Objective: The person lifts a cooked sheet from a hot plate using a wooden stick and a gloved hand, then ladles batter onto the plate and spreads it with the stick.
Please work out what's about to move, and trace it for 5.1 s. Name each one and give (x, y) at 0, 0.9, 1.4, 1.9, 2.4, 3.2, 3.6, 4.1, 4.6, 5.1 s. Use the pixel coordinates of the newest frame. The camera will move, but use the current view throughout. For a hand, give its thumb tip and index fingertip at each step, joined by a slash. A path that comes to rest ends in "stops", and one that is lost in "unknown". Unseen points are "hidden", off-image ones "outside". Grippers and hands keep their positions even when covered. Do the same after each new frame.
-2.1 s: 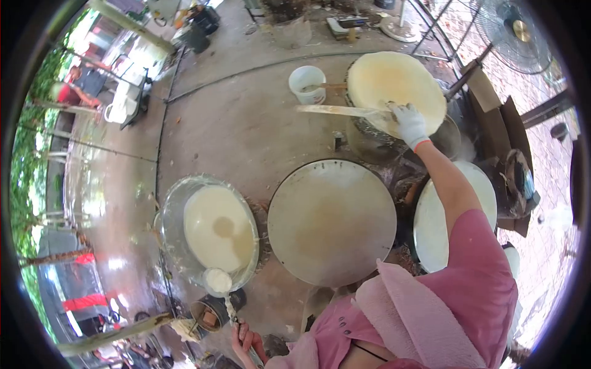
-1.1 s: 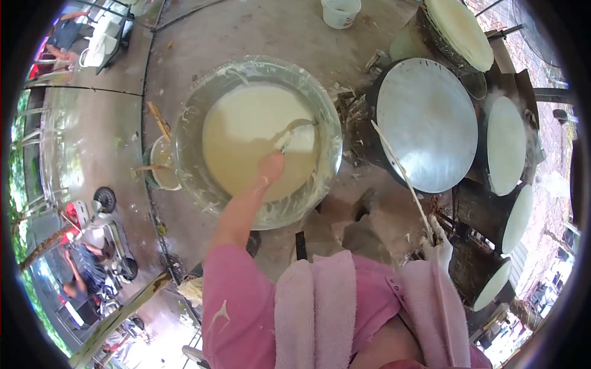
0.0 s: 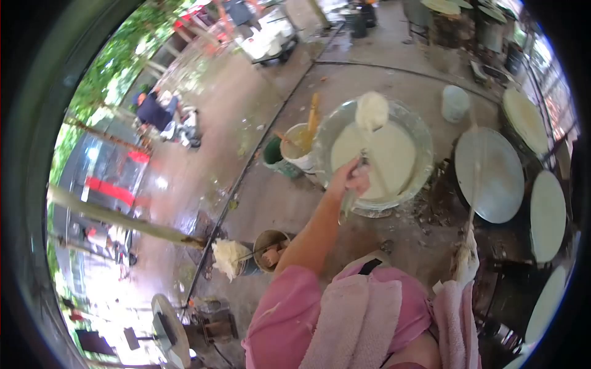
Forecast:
metal ladle: (366, 148) (513, 158) (499, 144) (464, 140) (453, 141) (456, 170) (438, 184) (457, 162) (463, 219) (429, 169)
long flat wooden stick: (476, 180) (525, 198) (516, 185) (509, 168) (507, 166) (497, 162) (496, 170) (506, 163) (507, 197) (466, 174)
left hand: (356, 157)/(366, 164) (510, 161)/(510, 172) (500, 165)/(493, 162) (462, 161)/(457, 163) (455, 159)/(453, 164) (462, 190)/(462, 196) (445, 204)/(440, 207) (459, 183)/(452, 180) (455, 244)/(450, 240) (429, 193)/(425, 194)
right hand: (462, 245)/(466, 231) (517, 240)/(520, 235) (510, 217)/(510, 213) (511, 199)/(510, 198) (517, 197)/(515, 195) (518, 188)/(514, 180) (521, 187)/(515, 181) (524, 182)/(519, 177) (528, 216)/(525, 217) (466, 205)/(462, 210)

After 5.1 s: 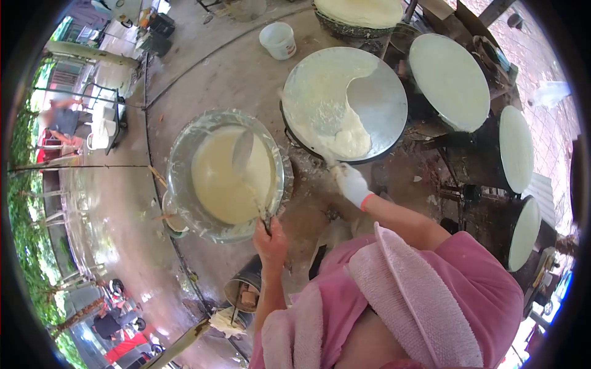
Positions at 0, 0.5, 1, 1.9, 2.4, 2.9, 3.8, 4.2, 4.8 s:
metal ladle: (256, 194) (274, 221) (333, 215) (351, 191) (359, 162) (358, 104) (344, 108) (283, 84) (278, 104)
long flat wooden stick: (312, 136) (364, 143) (393, 96) (411, 85) (407, 99) (413, 104) (384, 144) (356, 82) (320, 101)
left hand: (273, 219)/(272, 220) (297, 237)/(297, 242) (356, 230)/(357, 234) (376, 212)/(377, 221) (379, 184)/(381, 194) (365, 112)/(366, 121) (332, 138)/(348, 133) (291, 94)/(295, 99) (289, 107)/(293, 112)
right hand: (335, 168)/(336, 172) (387, 165)/(392, 164) (415, 113)/(419, 115) (427, 119)/(421, 114) (439, 116)/(434, 122) (440, 143)/(434, 137) (421, 158)/(414, 151) (387, 124)/(386, 116) (357, 129)/(359, 127)

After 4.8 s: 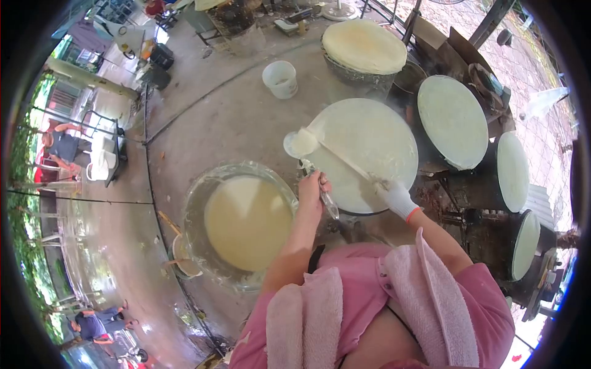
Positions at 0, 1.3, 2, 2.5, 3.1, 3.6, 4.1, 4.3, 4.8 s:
metal ladle: (307, 167) (253, 247) (271, 272) (245, 335) (329, 286) (467, 321) (516, 323) (525, 318) (541, 305)
long flat wooden stick: (342, 159) (332, 186) (313, 274) (323, 311) (406, 285) (445, 332) (477, 363) (477, 360) (505, 354)
left hand: (318, 170)/(322, 175) (256, 269)/(254, 269) (270, 279)/(274, 288) (237, 344)/(248, 348) (314, 302)/(317, 305) (463, 319)/(456, 326) (519, 318)/(514, 327) (528, 313)/(522, 321) (544, 300)/(539, 303)
right hand: (377, 186)/(377, 181) (366, 230)/(364, 220) (344, 308)/(346, 299) (354, 340)/(354, 330) (395, 326)/(399, 317) (415, 352)/(420, 349) (468, 364)/(466, 359) (476, 351)/(466, 359) (493, 348)/(491, 354)

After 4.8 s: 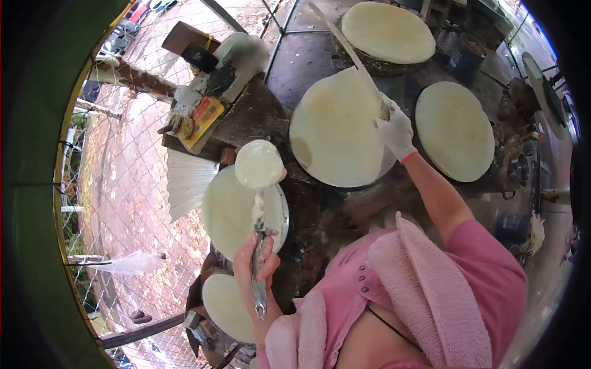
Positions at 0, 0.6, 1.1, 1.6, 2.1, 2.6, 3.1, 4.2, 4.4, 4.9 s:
metal ladle: (259, 210) (306, 155) (332, 118) (344, 107) (361, 110) (294, 114) (285, 154) (298, 189) (298, 193) (291, 173)
long flat wooden stick: (351, 55) outside (356, 70) (372, 50) (402, 68) (369, 112) (395, 119) (354, 121) (342, 119) (349, 136)
round thin cooked sheet: (342, 127) (414, 56) (385, 32) stops
left hand: (251, 233)/(270, 232) (297, 172)/(315, 171) (328, 139)/(342, 139) (340, 128)/(356, 126) (369, 123)/(366, 127) (311, 137)/(301, 133) (296, 172)/(297, 177) (314, 204)/(315, 211) (313, 207)/(314, 213) (304, 187)/(299, 192)
right hand: (382, 120)/(387, 99) (427, 7)/outside (402, 60)/(395, 52) (415, 47)/(408, 41) (426, 93)/(422, 79) (395, 148)/(394, 136) (405, 142)/(401, 137) (388, 124)/(381, 122) (384, 122)/(377, 122) (390, 123)/(386, 126)

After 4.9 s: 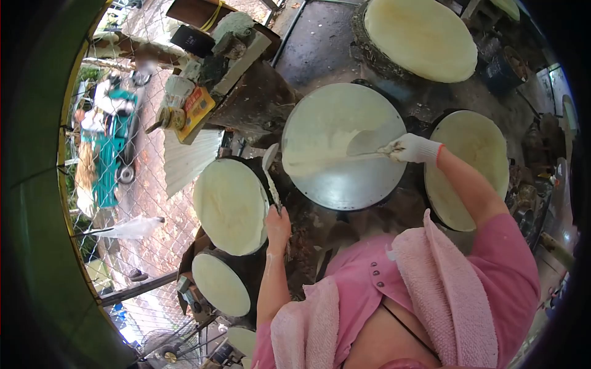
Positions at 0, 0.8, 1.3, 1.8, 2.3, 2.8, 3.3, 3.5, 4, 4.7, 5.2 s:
metal ladle: (273, 189) (319, 229) (248, 240) (273, 248) (300, 249) (297, 259) (305, 253) (317, 252) (337, 157) (315, 207) (339, 237)
long flat wooden stick: (344, 159) (373, 179) (353, 184) (376, 167) (396, 161) (366, 102) (396, 176) (410, 162) (407, 184) (367, 204) (517, 180)
left hand: (284, 207)/(279, 210) (314, 252)/(310, 245) (258, 263)/(257, 262) (290, 269)/(290, 270) (316, 272)/(316, 274) (315, 280)/(315, 282) (322, 272)/(322, 275) (332, 270)/(333, 273) (340, 163)/(338, 165) (290, 216)/(292, 219) (318, 255)/(336, 254)
right hand: (394, 155)/(388, 155) (382, 226)/(384, 226) (353, 219)/(356, 216) (390, 208)/(391, 207) (405, 193)/(407, 190) (399, 128)/(407, 109) (413, 207)/(407, 206) (425, 197)/(418, 198) (423, 211)/(418, 202) (384, 236)/(379, 239) (494, 228)/(505, 218)

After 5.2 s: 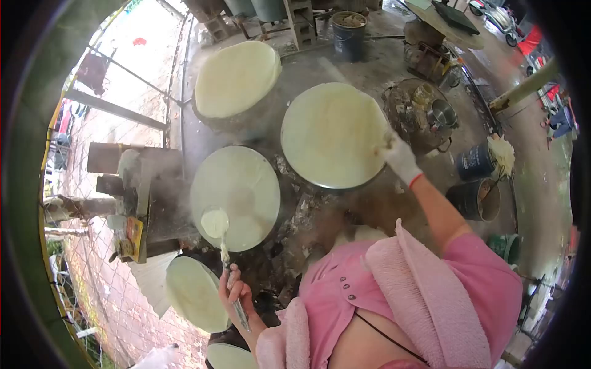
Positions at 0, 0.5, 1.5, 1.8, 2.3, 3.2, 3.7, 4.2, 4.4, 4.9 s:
metal ladle: (224, 254) (237, 291) outside outside outside outside (208, 367) (245, 360) outside outside
long flat wooden stick: (356, 97) (338, 59) (122, 319) (139, 284) (170, 259) (124, 302) (89, 178) (188, 135) (200, 139) (200, 206)
round thin browned sheet: (334, 136) (335, 136) (184, 324) (192, 304) (202, 296) (185, 311) (188, 165) (223, 76) (233, 80) (233, 80)
round thin pale sheet: (197, 293) (197, 293) (197, 293) (197, 293) (193, 302) (186, 319) (162, 213) (211, 85) hidden hidden
left hand: (220, 274)/(231, 267) (241, 317)/(250, 306) outside outside outside outside outside outside outside outside
right hand: (376, 148)/(384, 130) (370, 99)/(374, 83) (147, 321)/(144, 312) (170, 292)/(166, 282) (201, 276)/(200, 268) (161, 311)/(146, 293) (125, 175)/(119, 157) (207, 102)/(196, 100) (221, 108)/(218, 106) (238, 189)/(228, 184)

